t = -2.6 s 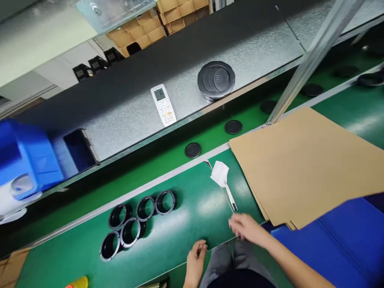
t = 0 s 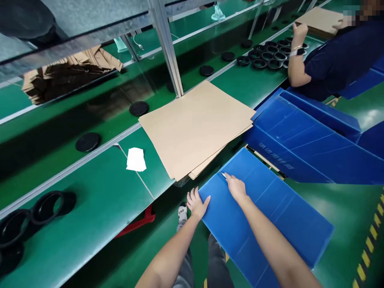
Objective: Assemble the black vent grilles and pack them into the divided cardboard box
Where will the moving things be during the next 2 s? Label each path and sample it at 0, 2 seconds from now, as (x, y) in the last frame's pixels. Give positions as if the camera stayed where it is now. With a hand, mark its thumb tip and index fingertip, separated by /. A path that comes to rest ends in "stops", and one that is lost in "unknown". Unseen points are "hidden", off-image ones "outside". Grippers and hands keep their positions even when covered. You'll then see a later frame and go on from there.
white utility knife: (226, 177) outside
blue corrugated plastic box: (265, 218) (258, 212)
left hand: (208, 197)/(197, 188) (226, 214)/(209, 205)
right hand: (230, 180)/(226, 175) outside

